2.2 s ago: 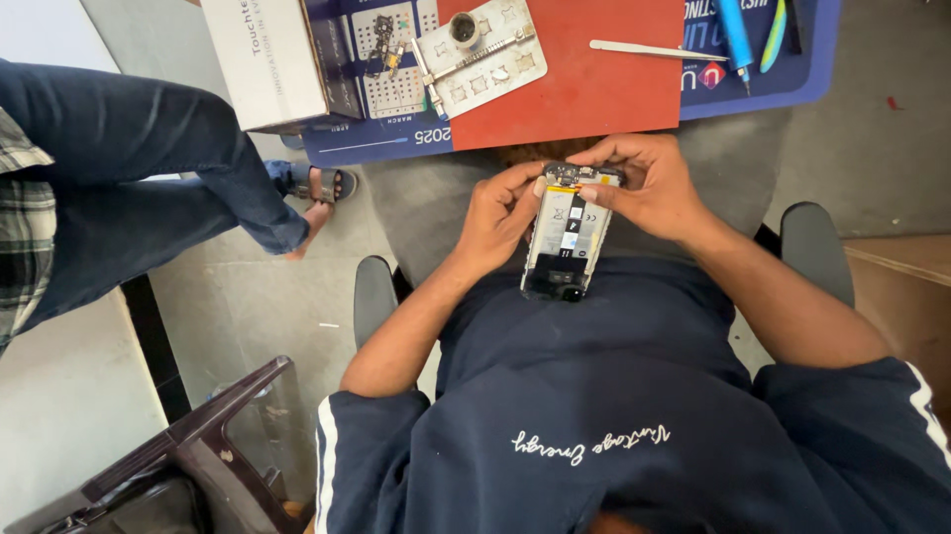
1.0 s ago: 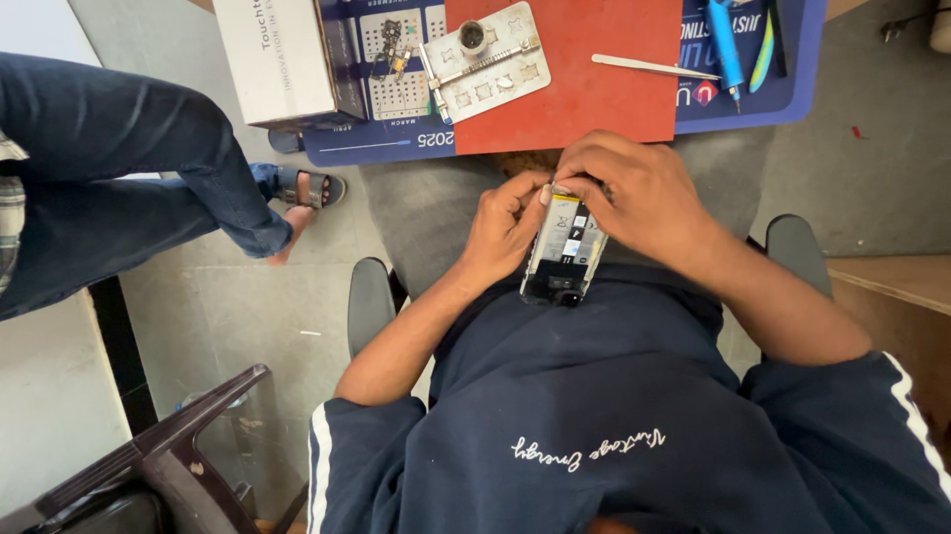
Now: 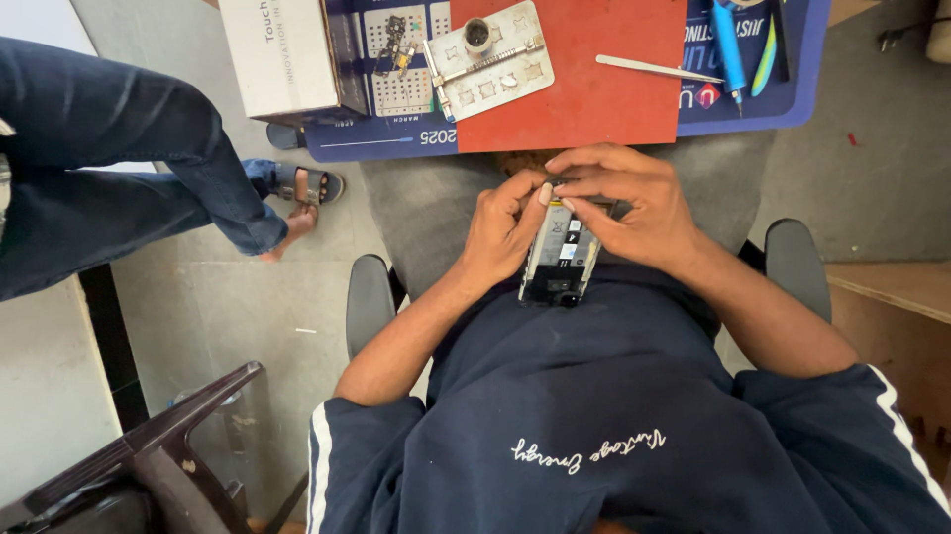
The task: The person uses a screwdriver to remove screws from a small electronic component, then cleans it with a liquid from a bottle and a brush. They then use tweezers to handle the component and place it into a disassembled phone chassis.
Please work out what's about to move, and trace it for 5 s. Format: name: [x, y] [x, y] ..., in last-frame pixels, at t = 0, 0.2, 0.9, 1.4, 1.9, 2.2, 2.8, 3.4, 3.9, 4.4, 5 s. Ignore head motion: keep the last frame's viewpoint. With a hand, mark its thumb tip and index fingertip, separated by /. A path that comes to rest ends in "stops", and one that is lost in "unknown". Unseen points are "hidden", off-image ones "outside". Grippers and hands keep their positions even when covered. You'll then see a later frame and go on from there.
left hand: [547, 186]/[553, 188] [547, 189]/[551, 194] [548, 197]/[548, 202] [550, 196]/[545, 204] [553, 194]/[544, 206] [550, 194]/[538, 209] [549, 195]/[537, 210] stops

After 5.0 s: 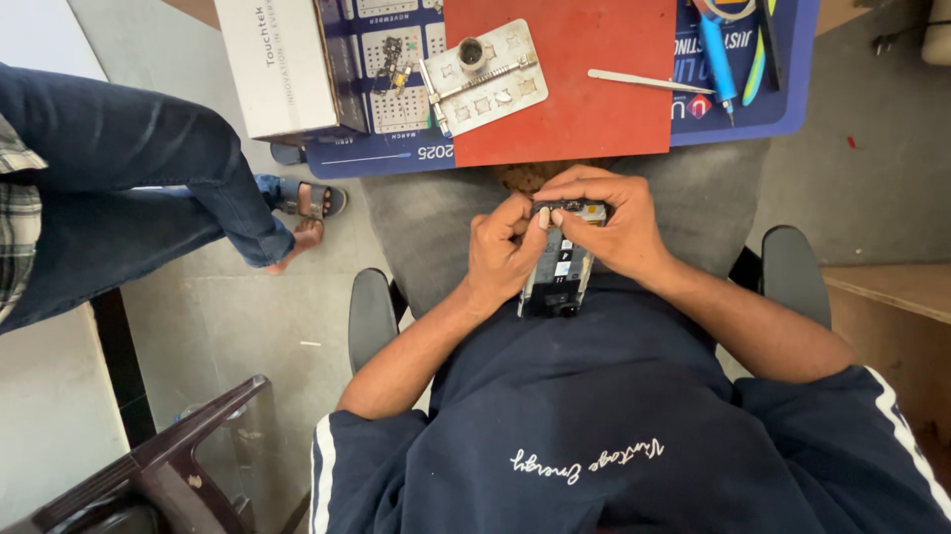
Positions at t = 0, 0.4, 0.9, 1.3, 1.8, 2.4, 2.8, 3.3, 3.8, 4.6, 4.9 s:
right hand: [559, 216]/[544, 196] [556, 219]/[542, 197] [553, 220]/[539, 198] [554, 221]/[539, 199] [555, 223]/[542, 207] [559, 236]/[537, 200] [558, 222]/[539, 199] [558, 222]/[542, 201] [555, 217]/[542, 200] [568, 213]/[552, 193] [566, 217]/[550, 195]

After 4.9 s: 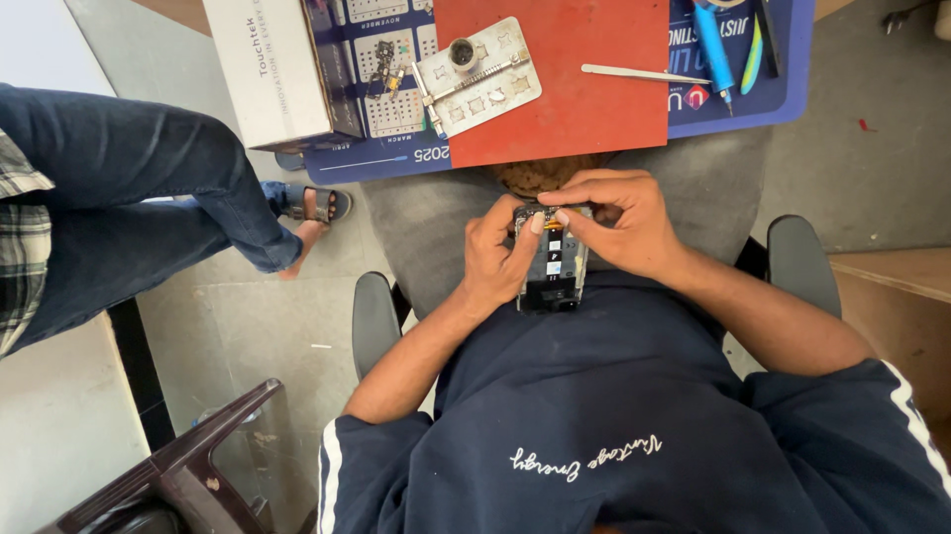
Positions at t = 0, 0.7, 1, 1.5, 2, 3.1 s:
disassembled phone chassis: [553, 258] [556, 292] [555, 288] [553, 274] [553, 270] [549, 265]
left hand: [540, 214]/[532, 223] [542, 288]/[532, 276] [540, 289]/[530, 276] [541, 267]/[530, 257] [552, 255]/[528, 256] [546, 238]/[529, 248]
right hand: [564, 214]/[547, 193] [556, 284]/[558, 272] [556, 285]/[559, 265] [567, 260]/[552, 230] [563, 252]/[547, 208] [558, 246]/[534, 190]

